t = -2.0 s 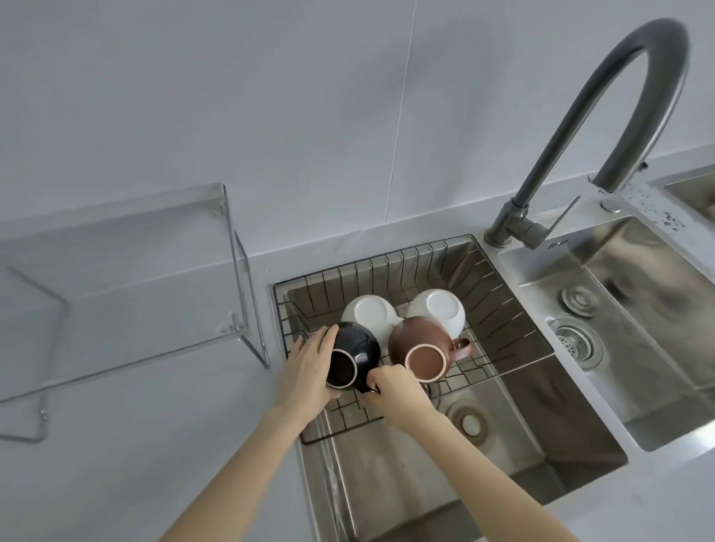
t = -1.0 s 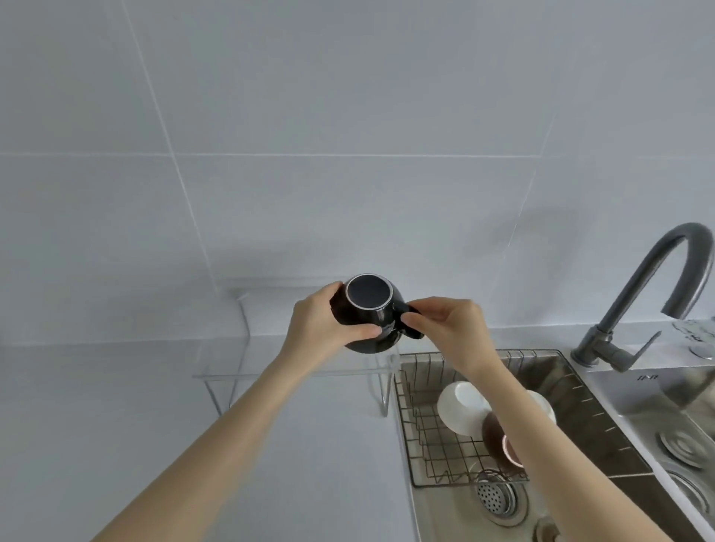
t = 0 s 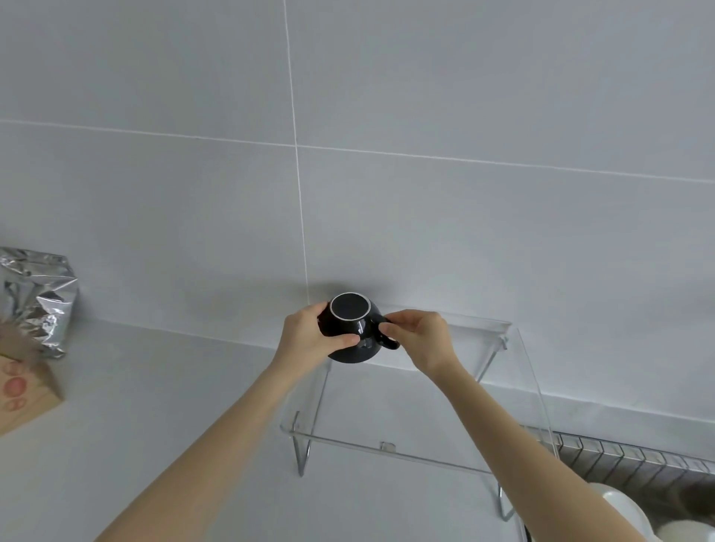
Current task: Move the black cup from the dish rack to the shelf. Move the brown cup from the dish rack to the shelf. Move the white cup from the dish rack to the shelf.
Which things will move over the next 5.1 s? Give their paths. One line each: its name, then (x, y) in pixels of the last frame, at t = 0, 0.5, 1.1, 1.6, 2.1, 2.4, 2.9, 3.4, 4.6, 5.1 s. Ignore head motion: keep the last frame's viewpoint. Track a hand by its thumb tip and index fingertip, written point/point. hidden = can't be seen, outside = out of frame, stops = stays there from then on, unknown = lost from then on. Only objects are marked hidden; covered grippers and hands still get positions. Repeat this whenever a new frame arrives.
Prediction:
brown cup: outside outside outside outside outside (624, 474) (367, 380) (337, 392) (331, 392) (331, 392)
white cup: (620, 511) (620, 511) (620, 511) (620, 511) (620, 511) (620, 511) (620, 511) (620, 511) (620, 511) (617, 527)
left hand: (358, 341)/(350, 308) (361, 341)/(349, 310) (635, 496)/(611, 420) outside outside/(693, 538) outside/(636, 423) (377, 419)/(362, 330) (343, 419)/(330, 346) outside/(657, 471) outside/(595, 469)
right hand: (386, 329)/(381, 326) (388, 330)/(380, 324) (685, 475)/(669, 461) outside outside outside (417, 394)/(415, 385) (377, 394)/(372, 384) outside/(703, 493) outside/(659, 534)

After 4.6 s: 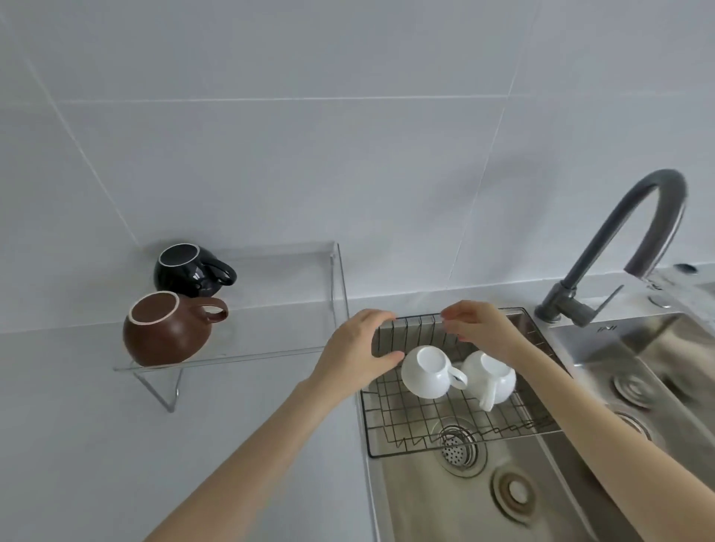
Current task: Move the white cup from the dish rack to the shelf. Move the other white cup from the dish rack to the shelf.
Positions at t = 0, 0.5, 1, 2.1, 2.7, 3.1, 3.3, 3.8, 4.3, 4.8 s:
white cup: (427, 371) (426, 374) (420, 378) (299, 259) (298, 264) stops
white cup: (488, 377) (488, 377) (488, 377) (488, 377) (488, 377) (488, 377) (488, 377) (492, 368) (487, 355) (405, 271)
left hand: (404, 351)/(395, 311) (432, 382)/(410, 335) (427, 384)/(415, 350) (309, 262)/(291, 241) (307, 272)/(289, 249) (372, 269)/(344, 222) (450, 326)/(433, 283) (490, 387)/(476, 345) (490, 373)/(468, 335) (420, 291)/(388, 271)
right hand: (445, 327)/(439, 320) (456, 372)/(453, 364) (437, 374)/(441, 372) (316, 250)/(321, 252) (316, 263)/(319, 259) (401, 255)/(391, 254) (476, 311)/(472, 301) (487, 391)/(505, 408) (488, 381)/(493, 387) (421, 302)/(425, 308)

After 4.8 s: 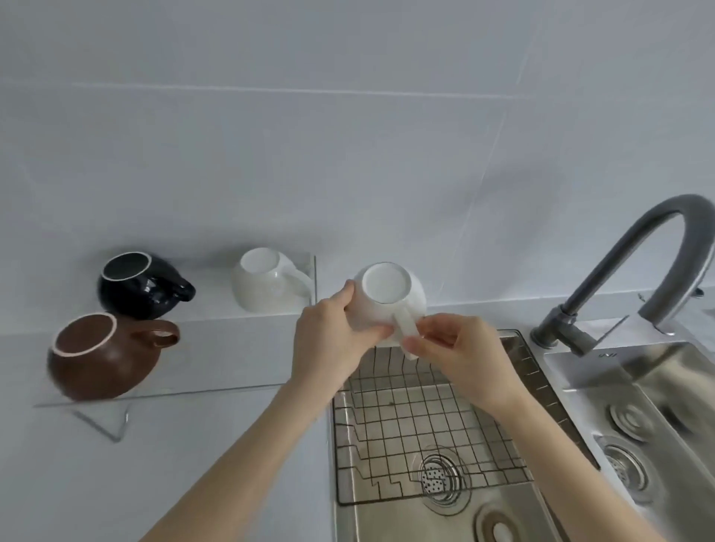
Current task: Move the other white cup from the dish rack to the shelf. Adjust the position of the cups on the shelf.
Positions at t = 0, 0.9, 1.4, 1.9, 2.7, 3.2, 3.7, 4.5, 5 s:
white cup: (387, 302) (241, 335) (234, 339) (247, 342) (228, 340) stops
left hand: (400, 330)/(367, 301) (246, 348)/(210, 336) (231, 312)/(235, 282) (252, 350)/(227, 307) (250, 274)/(236, 238) (266, 291)/(247, 250) (251, 277)/(239, 246) (115, 375)/(88, 324) (107, 383)/(96, 322)
right hand: (403, 342)/(406, 350) (258, 362)/(265, 364) (266, 359)/(266, 347) (298, 332)/(292, 316) (298, 290)/(295, 269) (311, 271)/(301, 263) (297, 268)/(292, 254) (173, 337)/(165, 344) (167, 346)/(167, 352)

